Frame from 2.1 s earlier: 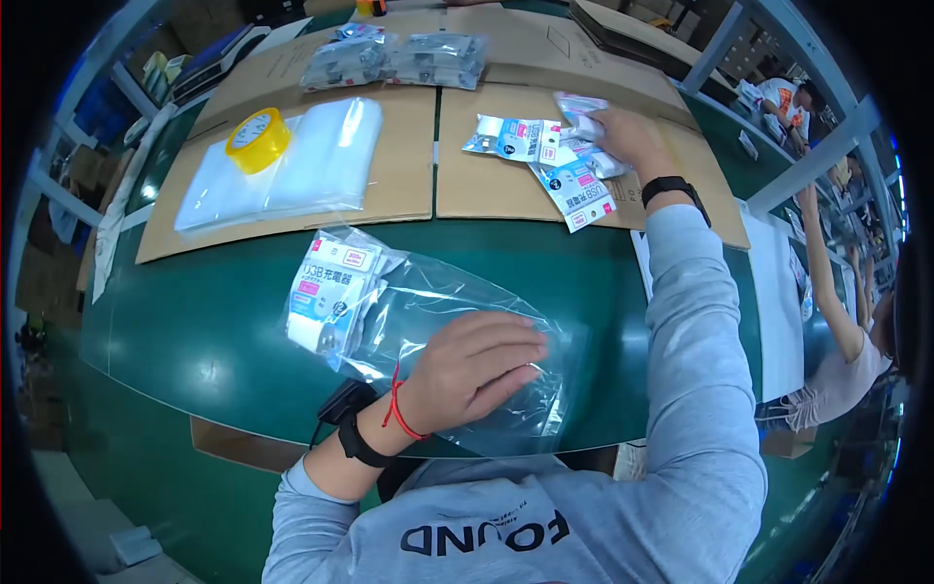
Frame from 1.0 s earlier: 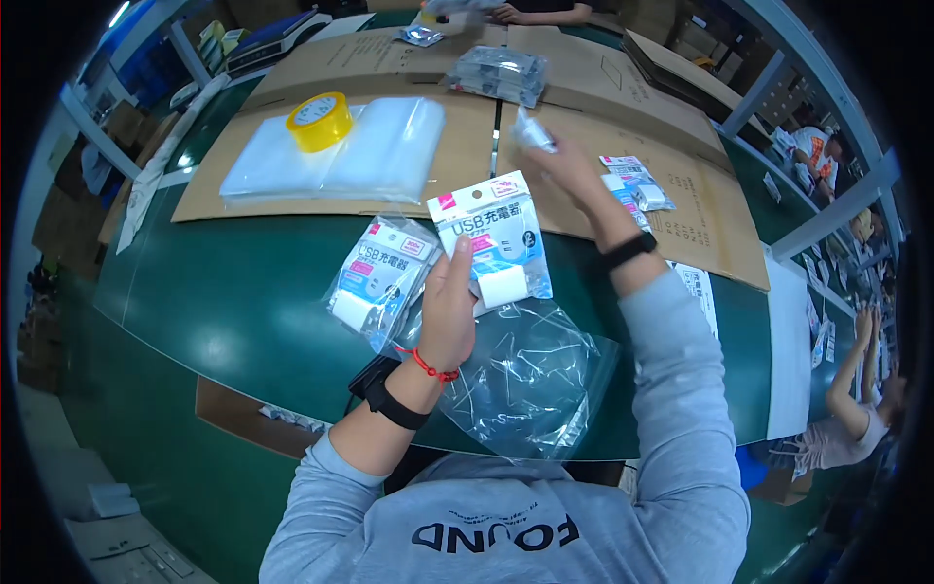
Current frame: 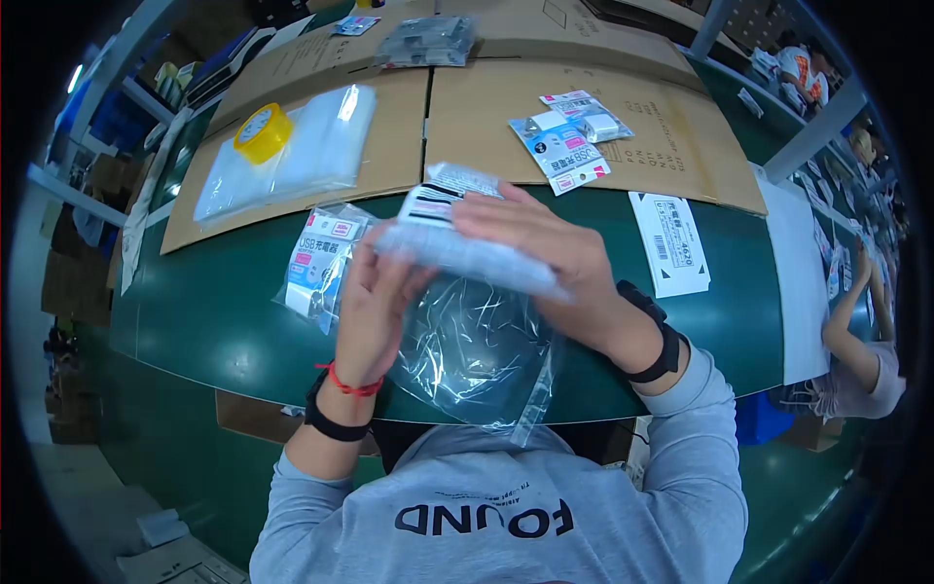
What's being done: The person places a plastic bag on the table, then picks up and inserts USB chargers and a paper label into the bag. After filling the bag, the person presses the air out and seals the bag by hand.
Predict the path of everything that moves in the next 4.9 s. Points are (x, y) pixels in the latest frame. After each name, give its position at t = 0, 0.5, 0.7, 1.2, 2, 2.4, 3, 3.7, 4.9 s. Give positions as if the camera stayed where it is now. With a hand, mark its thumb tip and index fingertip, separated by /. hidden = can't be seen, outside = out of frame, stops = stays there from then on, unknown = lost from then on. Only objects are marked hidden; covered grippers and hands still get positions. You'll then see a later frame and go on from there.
clear plastic bag: (430, 318) (430, 318) (430, 318) (430, 318) (430, 318) (430, 318) (425, 296) (416, 300) (430, 308)
USB charger packet bundle: (460, 234) (389, 273) (381, 274) (362, 284) (415, 286) (600, 249) (559, 371) (489, 338) (416, 322)
USB charger packet: (559, 152) (559, 152) (520, 140) (498, 137) (420, 306) hidden hidden hidden hidden
left hand: (399, 253)/(402, 224) (349, 258)/(366, 222) (323, 249)/(350, 207) (312, 254)/(343, 216) (415, 249)/(409, 188) (497, 367)/(483, 344) (504, 371)/(502, 364) (522, 391)/(519, 381) (546, 430)/(564, 447)
right hand: (487, 265)/(464, 223) (536, 143)/(553, 85) (529, 159)/(511, 124) (510, 159)/(507, 131) (504, 264)/(489, 198) (634, 233)/(613, 205) (571, 355)/(563, 321) (515, 337)/(503, 310) (465, 318)/(473, 277)

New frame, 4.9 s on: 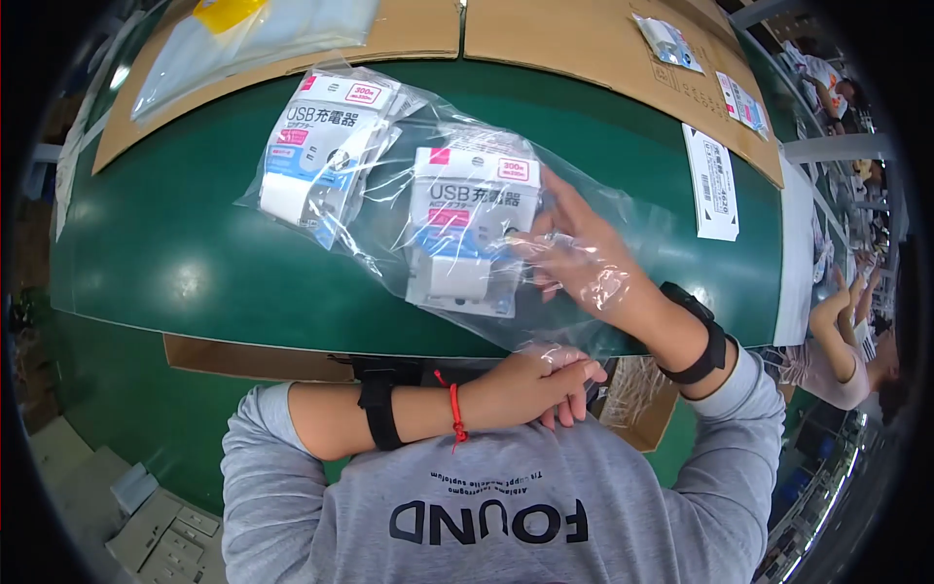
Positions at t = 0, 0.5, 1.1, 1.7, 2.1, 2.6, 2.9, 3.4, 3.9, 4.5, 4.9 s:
clear plastic bag: (438, 204) (435, 211) (473, 227) (473, 227) (473, 227) (473, 227) (473, 227) (473, 227) (473, 227) (466, 211) (474, 216)
USB charger packet bundle: (471, 222) (405, 182) (438, 166) stops
USB charger packet: (667, 42) (667, 42) (667, 42) (623, 12) (489, 76) (459, 117) (538, 159) (625, 216) (637, 271) (641, 331) (596, 276)
USB charger packet: (741, 105) (741, 105) (741, 105) (741, 105) (741, 105) (709, 71) (679, 59) (702, 125) (697, 182) hidden hidden
left hand: (589, 363)/(597, 380) (570, 394)/(572, 388) (405, 134)/(457, 141) (457, 130)/(502, 138) (446, 87)/(478, 74) (416, 124)/(444, 104) (513, 165)/(484, 74) (609, 213)/(586, 146) (625, 264)/(603, 214) (562, 293)/(562, 285) (579, 308)/(581, 301)
right hand: (515, 222)/(520, 171) (447, 214)/(459, 171) (663, 238)/(639, 239) (622, 33)/(628, 6) (657, 55)/(658, 21) (670, 81)/(691, 56) (669, 78)/(659, 44) (686, 207)/(682, 100) (685, 244)/(690, 187) (650, 302)/(636, 250) (583, 272)/(565, 210)

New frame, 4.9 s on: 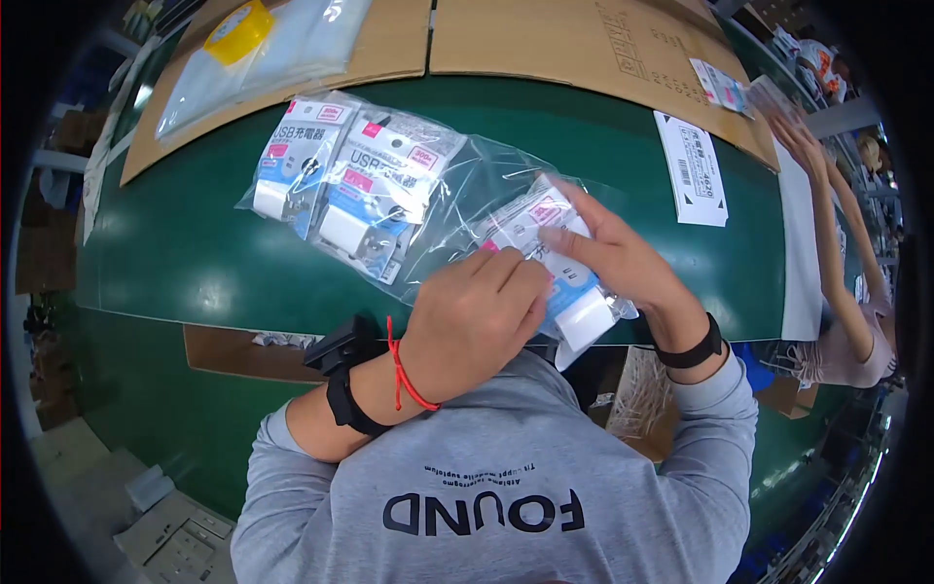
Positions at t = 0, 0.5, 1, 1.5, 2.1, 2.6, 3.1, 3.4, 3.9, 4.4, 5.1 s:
clear plastic bag: (430, 212) (421, 204) (414, 209) (414, 201) (420, 202) (427, 185) (422, 203) (422, 205) (435, 208) (427, 201) (439, 225)
USB charger packet: (562, 266) (459, 219) (459, 218) (448, 201) (393, 191) (390, 156) (380, 189) (386, 189) (386, 191) (389, 184) (387, 175)
left hand: (536, 293)/(533, 284) (543, 330)/(558, 304) (542, 343)/(567, 304) (545, 341)/(570, 298) (556, 355)/(578, 313) (419, 242)/(422, 187) (299, 216)/(273, 156) (288, 217)/(283, 158) (293, 162)/(300, 162) (295, 149)/(300, 128) (403, 227)/(415, 145)
right hand: (545, 261)/(528, 205) (479, 197)/(476, 157) (503, 194)/(487, 193) (513, 223)/(508, 238) (471, 195)/(470, 218) (460, 185)/(456, 210) (457, 188)/(462, 199) (454, 192)/(461, 202) (452, 195)/(457, 203) (442, 195)/(441, 208) (628, 292)/(590, 264)

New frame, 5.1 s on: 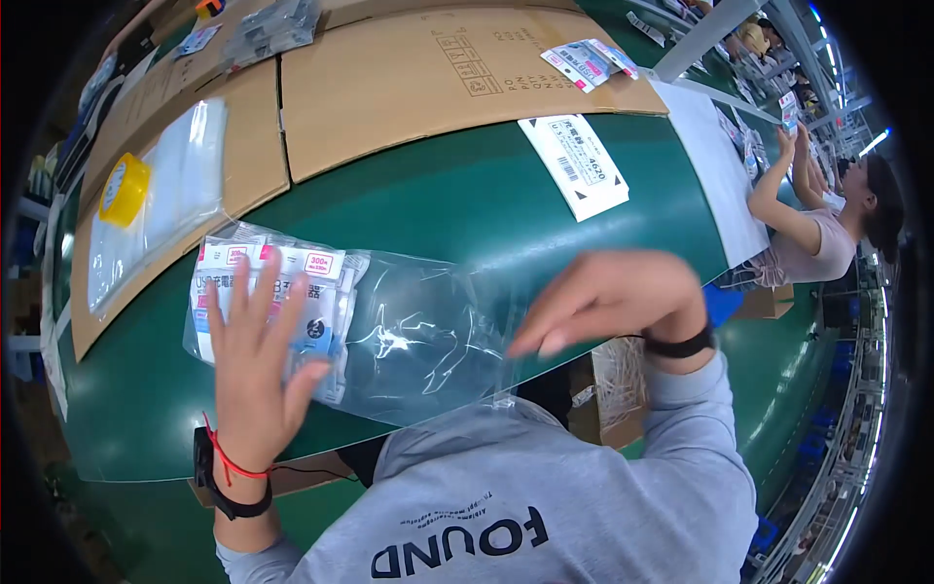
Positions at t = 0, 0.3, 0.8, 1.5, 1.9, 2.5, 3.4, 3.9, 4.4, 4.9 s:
clear plastic bag: (358, 324) (358, 324) (358, 324) (358, 324) (358, 324) (358, 324) (358, 324) (338, 303) (329, 306) (335, 314)
white paper label: (575, 165) (566, 158) (513, 101) (507, 225) (518, 335) (432, 345) (307, 321) (267, 292) (256, 285) (240, 292)
left hand: (323, 349)/(301, 274) (351, 357)/(333, 292) (394, 355)/(400, 260) (257, 291)/(275, 230) (176, 347)/(167, 295) (179, 385)/(167, 344) (164, 337)/(170, 301) (173, 288)/(209, 267) (175, 280)/(213, 261) (314, 357)/(295, 288)
right hand: (544, 326)/(500, 313) (581, 193)/(577, 159) (568, 175)/(560, 139) (590, 241)/(592, 240) (585, 334)/(594, 335) (502, 339)/(495, 333) (390, 330)/(387, 327) (349, 287)/(352, 290) (340, 304)/(338, 301) (422, 317)/(420, 314)

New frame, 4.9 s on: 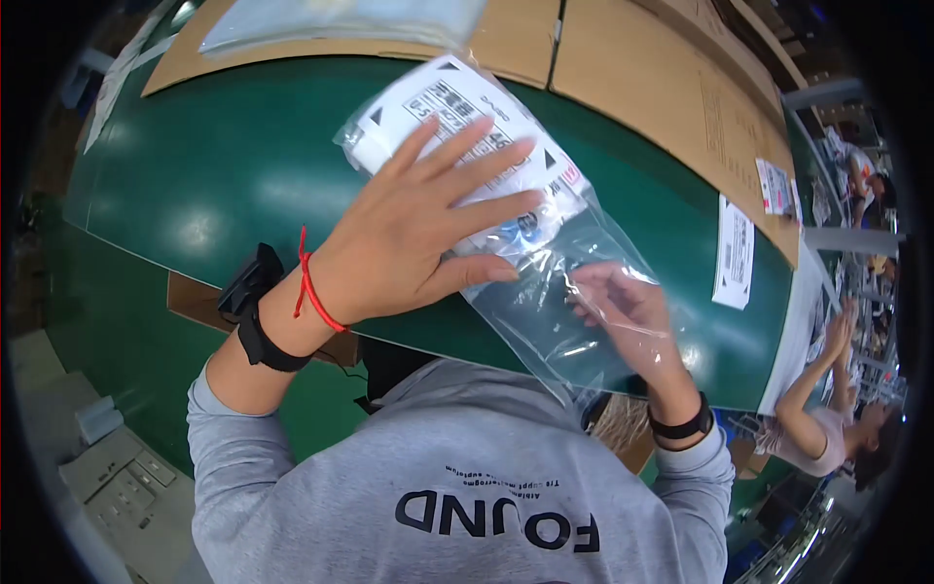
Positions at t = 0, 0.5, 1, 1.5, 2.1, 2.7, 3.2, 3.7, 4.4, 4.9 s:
clear plastic bag: (511, 226) (528, 263) (536, 268) (528, 258) (514, 243) (471, 245) (470, 264) (472, 198) (465, 165) (455, 166)
white paper label: (450, 124) (450, 124) (448, 154) (434, 145) (428, 145) (431, 156) (446, 171) (469, 145) (460, 138) (447, 139)
left hand: (500, 258)/(519, 179) (543, 408)/(552, 391) (541, 414)/(547, 420) (532, 418)/(543, 417) (474, 349)/(494, 344) (413, 358)/(415, 347) (434, 357)/(461, 324) (353, 199)/(393, 197) (371, 95)/(379, 100) (353, 74)/(359, 69)
right hand: (586, 286)/(576, 281) (630, 388)/(635, 376) (568, 430)/(579, 419) (765, 432)/(766, 427) (671, 441)/(659, 434) (619, 308)/(602, 252) (560, 346)/(520, 324) (585, 204)/(528, 236) (556, 63)/(543, 105) (550, 83)/(545, 104)

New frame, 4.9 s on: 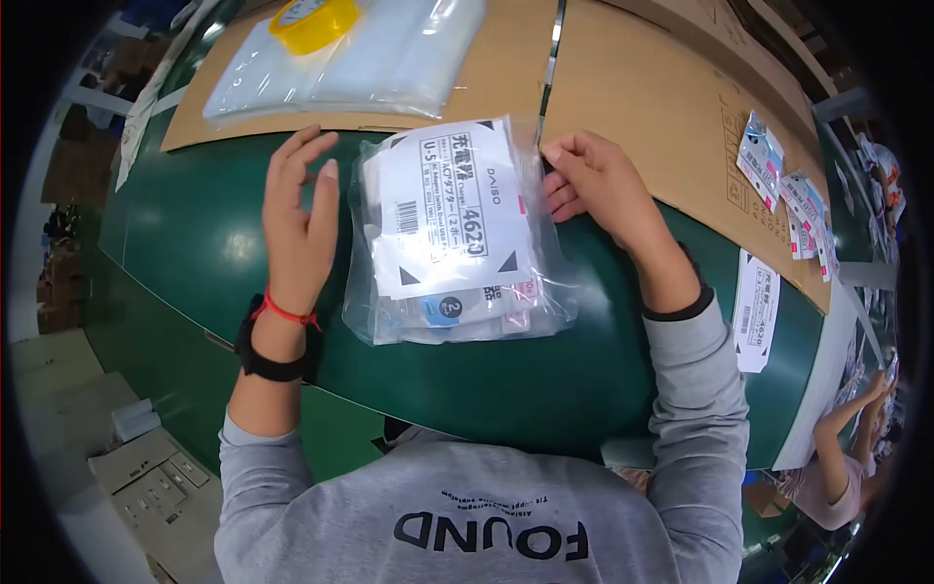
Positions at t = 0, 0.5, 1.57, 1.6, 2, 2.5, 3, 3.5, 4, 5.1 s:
clear plastic bag: (455, 237) (459, 242) (442, 221) (444, 221) (478, 255) outside outside outside stops
white paper label: (447, 207) (457, 221) (429, 188) (429, 189) (458, 244) outside outside outside stops
clear plastic bag: hidden hidden hidden hidden hidden hidden hidden (378, 45) (364, 54) outside
left hand: (333, 164)/(340, 155) (444, 193)/(457, 172) (337, 147)/(345, 138) (335, 151)/(351, 154) (420, 219)/(431, 196) outside outside outside (352, 30)/(342, 35) outside
right hand: (547, 144)/(546, 166) (530, 175)/(519, 187) (556, 133)/(542, 173) (556, 131)/(542, 176) (545, 141)/(536, 199) (517, 181)/(510, 187) (520, 202)/(516, 194) (524, 187)/(516, 189) (533, 182)/(525, 184) (532, 184)/(523, 187)

